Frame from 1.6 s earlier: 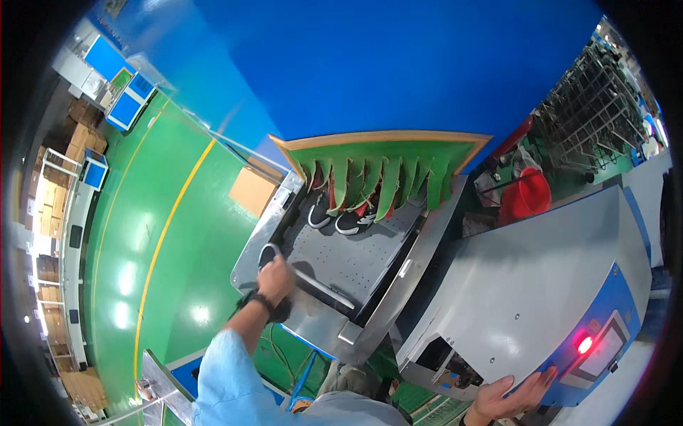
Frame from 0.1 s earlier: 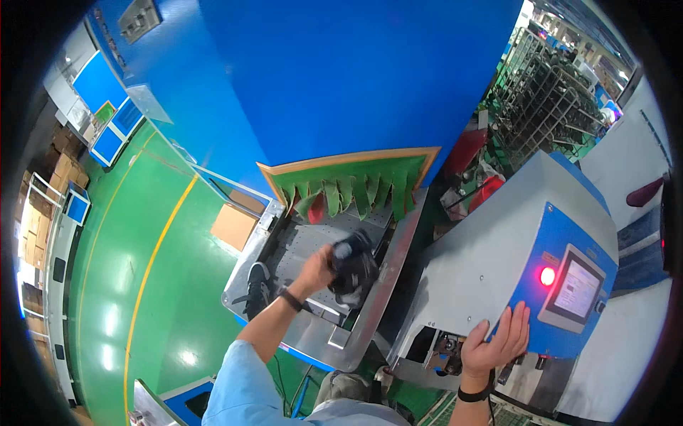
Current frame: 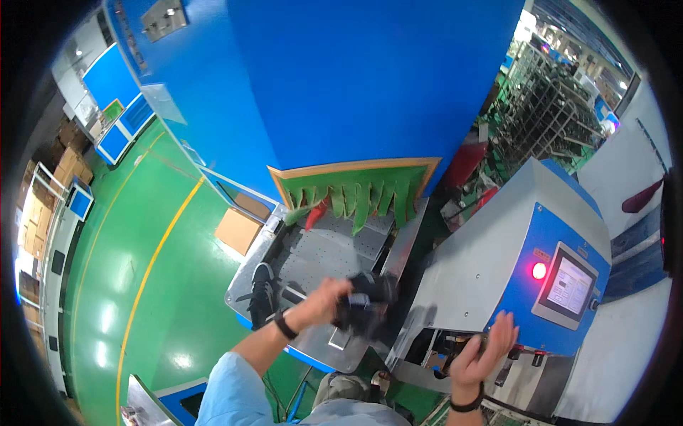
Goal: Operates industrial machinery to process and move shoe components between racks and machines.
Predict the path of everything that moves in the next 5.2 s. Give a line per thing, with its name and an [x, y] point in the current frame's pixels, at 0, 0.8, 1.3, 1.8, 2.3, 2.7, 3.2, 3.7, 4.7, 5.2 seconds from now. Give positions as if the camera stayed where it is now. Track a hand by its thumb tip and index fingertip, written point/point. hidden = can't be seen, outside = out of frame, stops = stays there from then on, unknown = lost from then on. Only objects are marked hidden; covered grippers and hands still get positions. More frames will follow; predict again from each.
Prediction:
pair of black sneakers: [365, 302] outside outside outside hidden hidden hidden hidden hidden hidden
black sneaker with white trim: hidden hidden hidden hidden hidden hidden hidden hidden [334, 227] [383, 318]
left hand: [343, 307]/[350, 295] outside outside outside outside [304, 404]/[302, 400] [351, 371]/[349, 367] [357, 290]/[359, 287] [343, 238]/[332, 237] [349, 355]/[375, 361]
right hand: [473, 339]/[493, 321] [377, 425]/[368, 417] [352, 421]/[343, 412] [377, 379]/[373, 375] [353, 412]/[355, 399] [390, 409]/[392, 399] [484, 367]/[485, 358] [478, 296]/[506, 278] [484, 316]/[514, 299] [416, 351]/[448, 329]

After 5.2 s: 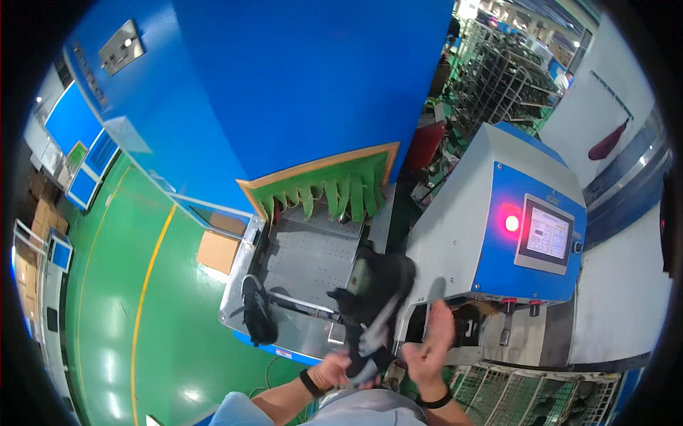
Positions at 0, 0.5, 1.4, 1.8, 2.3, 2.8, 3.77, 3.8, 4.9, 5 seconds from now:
black sneaker with white trim: [257, 311] [257, 311] [257, 311] [257, 311] [257, 311] hidden hidden hidden [247, 346] [238, 392]
black sneaker with white trim: [374, 314] [443, 385] [474, 349] [467, 341] [474, 339] [425, 415] [416, 388] [415, 390] [273, 348] [263, 389]
green shoe last: [362, 277] [420, 361] hidden hidden hidden [464, 354] [534, 411] [536, 404] hidden hidden
left hand: [348, 356]/[376, 357] [426, 394]/[420, 367] [427, 360]/[427, 364] [426, 350]/[427, 354] [429, 362]/[427, 370] [431, 383]/[430, 393] [416, 379]/[409, 381] [418, 380]/[412, 381] [276, 375]/[267, 371] [271, 410]/[261, 409]
right hand: [411, 339]/[438, 312] [456, 379]/[439, 365] [469, 348]/[490, 316] [463, 335]/[483, 306] [461, 352]/[490, 335] [447, 399]/[462, 380] [529, 417]/[534, 407] [532, 415]/[536, 408] [448, 353]/[446, 360] [441, 354]/[439, 359]

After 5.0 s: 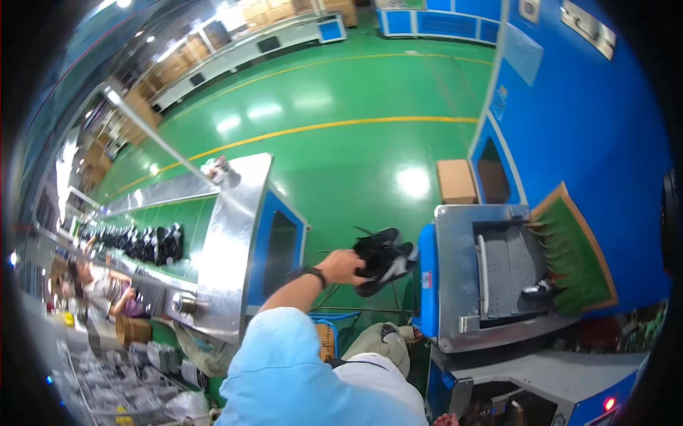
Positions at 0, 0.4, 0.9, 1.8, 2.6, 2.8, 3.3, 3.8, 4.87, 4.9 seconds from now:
black sneaker with white trim: [376, 244] [180, 234] hidden hidden hidden hidden hidden hidden hidden hidden
black sneaker with white trim: [387, 268] [194, 242] hidden hidden hidden hidden hidden hidden hidden hidden
black sneaker with white trim: [539, 291] [539, 291] [539, 291] [534, 305] outside outside outside outside outside outside
left hand: [364, 281]/[359, 270] [182, 247]/[179, 253] [435, 301]/[441, 289] [519, 302]/[516, 301] [439, 416]/[449, 398] outside/[441, 418] outside [453, 409]/[451, 404] [462, 409]/[443, 421] [457, 415]/outside
right hand: [458, 419]/[452, 419] [457, 402]/[454, 398] [576, 412]/[594, 408] [571, 389]/[584, 390] [450, 425]/[485, 416] outside outside outside outside outside

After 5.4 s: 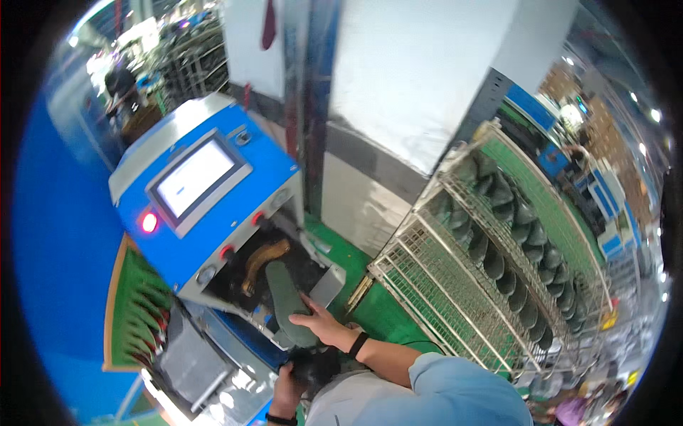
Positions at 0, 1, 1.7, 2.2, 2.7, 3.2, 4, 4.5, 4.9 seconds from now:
black sneaker with white trim: [316, 368] [344, 337] [220, 420] [214, 425] stops
pair of black sneakers: hidden hidden [164, 335] [164, 335] [181, 336] [166, 340] [264, 392] [288, 421] outside
left hand: [295, 363]/[303, 357] [335, 337]/[331, 342] [237, 425]/outside [166, 339]/[171, 339] [166, 338]/[166, 335] [178, 334]/[170, 330] [267, 394]/[267, 390] [280, 417]/[290, 407] outside
right hand: [300, 315]/[304, 293] [479, 250]/[469, 250] [241, 252]/[234, 242] [197, 260]/[188, 234] [196, 272]/[189, 242] [196, 270]/[191, 237] [258, 379]/[245, 373] [291, 405]/[269, 407] [283, 352]/[278, 347]

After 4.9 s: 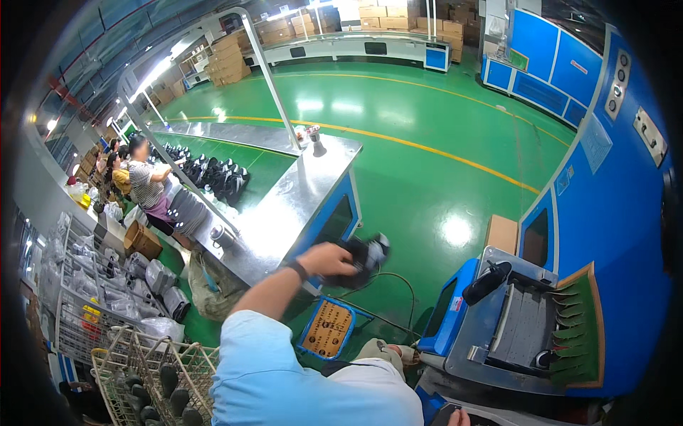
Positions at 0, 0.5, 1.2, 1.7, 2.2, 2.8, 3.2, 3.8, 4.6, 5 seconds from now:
black sneaker with white trim: hidden hidden [548, 324] [548, 316] [536, 320] [526, 389] outside outside outside outside
green shoe last: hidden hidden hidden hidden [538, 321] [526, 368] [463, 419] outside hidden hidden
left hand: [354, 271]/[348, 266] [328, 204]/[325, 202] [532, 325]/[531, 327] [545, 317]/[539, 317] [528, 333]/[537, 317] [516, 382]/[532, 371] [435, 425]/outside outside [459, 402]/[450, 403] [454, 425]/[444, 424]
right hand: [458, 411]/[461, 408] outside/[502, 423] outside outside outside [509, 415]/outside outside outside outside outside

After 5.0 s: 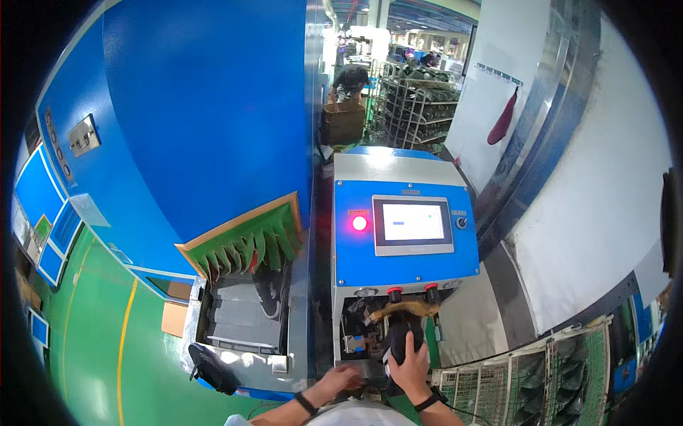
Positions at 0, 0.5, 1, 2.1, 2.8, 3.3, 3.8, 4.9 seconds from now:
black sneaker with white trim: [213, 368] [213, 368] [213, 368] [213, 368] [202, 415] hidden hidden hidden
black sneaker with white trim: [403, 341] [386, 422] [369, 423] [329, 393] [212, 400] hidden hidden hidden
black sneaker with white trim: [268, 291] [268, 291] [268, 291] [268, 291] [268, 291] [268, 291] [268, 291] [328, 364]
left hand: [357, 367]/[360, 371] [367, 394]/[368, 409] [360, 414]/[358, 415] [315, 411]/[307, 410] [226, 421]/[225, 425] unknown
right hand: [390, 359]/[411, 331] [409, 406]/[422, 392] [387, 385]/[398, 367] outside/[503, 425] [385, 360]/[382, 360] [350, 381]/[347, 380] [357, 296]/[356, 282] [318, 357]/[340, 316]

